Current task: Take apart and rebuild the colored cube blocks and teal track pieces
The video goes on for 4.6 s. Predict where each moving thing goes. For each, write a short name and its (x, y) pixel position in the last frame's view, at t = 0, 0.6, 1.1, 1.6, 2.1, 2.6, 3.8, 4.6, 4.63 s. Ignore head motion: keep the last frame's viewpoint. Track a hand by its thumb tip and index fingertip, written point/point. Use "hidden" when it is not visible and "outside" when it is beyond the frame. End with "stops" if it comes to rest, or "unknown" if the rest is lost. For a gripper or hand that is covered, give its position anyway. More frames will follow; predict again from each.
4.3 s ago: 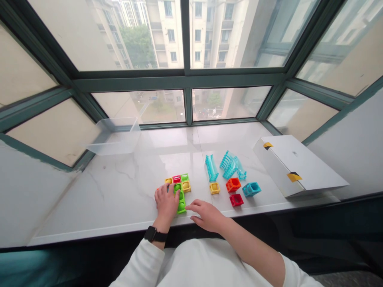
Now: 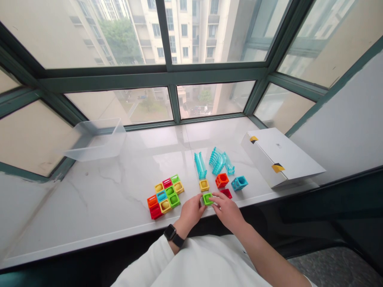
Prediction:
green cube block: (174, 200) (174, 200) (174, 200) (177, 195) (177, 194) (183, 199) (183, 195) (191, 196) (191, 196)
left hand: (204, 206)/(204, 196) (205, 208)/(204, 196) (159, 195)/(163, 192) (164, 199)/(168, 195) (173, 195)/(177, 187) (171, 195)/(176, 187) (177, 202)/(180, 201) (188, 193)/(188, 197) (188, 193)/(189, 197)
right hand: (214, 204)/(207, 199) (213, 206)/(206, 203) (201, 204)/(194, 202) (184, 213)/(176, 205) (183, 212)/(177, 199) (189, 206)/(184, 202) (194, 201)/(191, 193) (197, 201)/(193, 187) (197, 201)/(194, 187)

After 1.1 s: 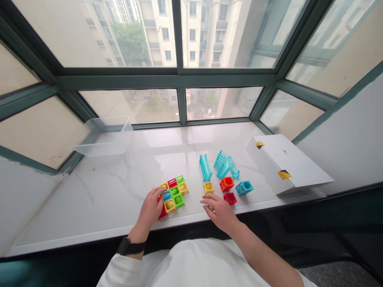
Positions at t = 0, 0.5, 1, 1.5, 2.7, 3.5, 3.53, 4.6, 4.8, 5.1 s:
green cube block: (178, 201) (183, 195) (182, 194) (188, 199) (191, 195) (198, 197) (198, 197) (213, 201) (216, 200) (220, 198)
yellow cube block: (169, 206) (176, 203) stops
left hand: (164, 194)/(168, 191) (169, 199)/(172, 195) (177, 195)/(182, 187) (176, 195)/(181, 187) (184, 201)/(186, 201) (195, 194)/(194, 198) (195, 194)/(194, 197) (208, 210)/(209, 197) stops
right hand: (206, 206)/(199, 203) (188, 213)/(181, 205) (187, 212)/(181, 199) (193, 207)/(189, 203) (201, 202)/(198, 193) (203, 202)/(199, 188) (203, 202)/(200, 188) (219, 206)/(213, 193) (223, 205)/(218, 193) (226, 204)/(220, 192)

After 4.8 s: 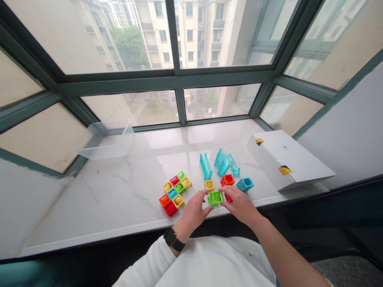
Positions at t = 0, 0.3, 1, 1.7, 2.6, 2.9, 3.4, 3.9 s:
left hand: (211, 208)/(210, 193) (211, 209)/(210, 193) (209, 207)/(209, 193) (209, 206)/(211, 195) (210, 206)/(211, 196) (210, 207)/(210, 196) (175, 189)/(176, 186) (172, 193)/(175, 189)
right hand: (224, 201)/(218, 191) (227, 200)/(221, 189) (221, 202)/(215, 190) (220, 201)/(214, 190) (220, 201)/(215, 190) (220, 201)/(214, 191) (221, 201)/(215, 188) (196, 199)/(190, 197)

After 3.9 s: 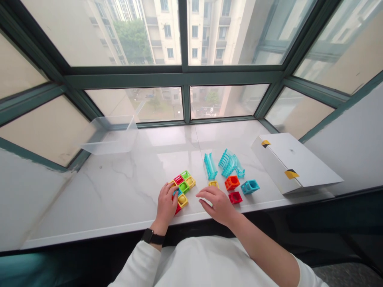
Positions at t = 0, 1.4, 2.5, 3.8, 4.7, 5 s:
yellow cube block: (183, 201) (189, 199) (200, 193) (206, 196) (228, 180) (224, 179)
left hand: (176, 192)/(179, 188) (175, 192)/(179, 187) (199, 202)/(193, 185) (210, 207)/(202, 188) (207, 190)/(207, 181) (210, 193)/(209, 181)
right hand: (202, 200)/(196, 197) (195, 203)/(191, 202) (208, 197)/(205, 194) (212, 202)/(210, 188) (234, 185)/(231, 174) (230, 184)/(226, 174)

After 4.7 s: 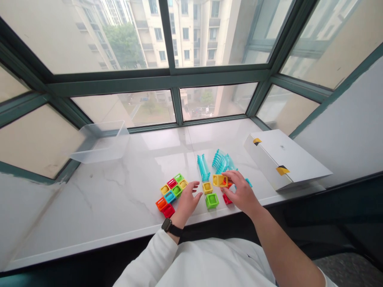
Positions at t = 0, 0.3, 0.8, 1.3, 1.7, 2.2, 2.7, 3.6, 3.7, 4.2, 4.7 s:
yellow cube block: (220, 181) (216, 180) (209, 182) (207, 184) stops
left hand: (201, 193)/(200, 183) (204, 195)/(203, 183) (205, 192)/(204, 184) (205, 192)/(204, 185) (204, 193)/(204, 185) (204, 193)/(205, 184) (205, 193)/(205, 185) (204, 193)/(205, 184) (204, 193)/(205, 184) (192, 191)/(190, 180) (160, 198)/(160, 191)
right hand: (225, 186)/(222, 175) (222, 185)/(217, 175) (214, 185)/(211, 178) (211, 187)/(208, 180) (211, 188)/(208, 182) (212, 187)/(208, 182) (211, 188)/(208, 182) (216, 180)/(211, 175) (218, 179)/(213, 174) (216, 180)/(209, 177) (187, 210)/(180, 205)

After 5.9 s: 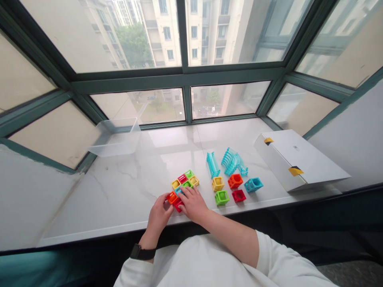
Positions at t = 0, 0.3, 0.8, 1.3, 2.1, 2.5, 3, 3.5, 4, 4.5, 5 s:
orange cube block: (172, 198) (162, 195) (173, 188) (202, 186) (217, 186) (228, 189) (242, 184) (255, 175) (244, 175) (239, 175) (238, 176)
left hand: (171, 204)/(170, 194) (162, 199)/(157, 192) (172, 194)/(167, 183) (200, 195)/(195, 181) (214, 192)/(208, 181) (226, 194)/(219, 184) (240, 192)/(234, 180) (235, 184)/(236, 174) (234, 184)/(234, 172) (234, 183)/(233, 173) (233, 183)/(232, 177)
right hand: (178, 207)/(177, 193) (178, 207)/(177, 193) (187, 195)/(183, 182) (211, 192)/(205, 190) (226, 192)/(222, 189) (227, 197)/(230, 178) (238, 190)/(244, 174) (252, 180)/(258, 168) (243, 180)/(246, 168) (240, 180)/(240, 168) (240, 180)/(238, 168)

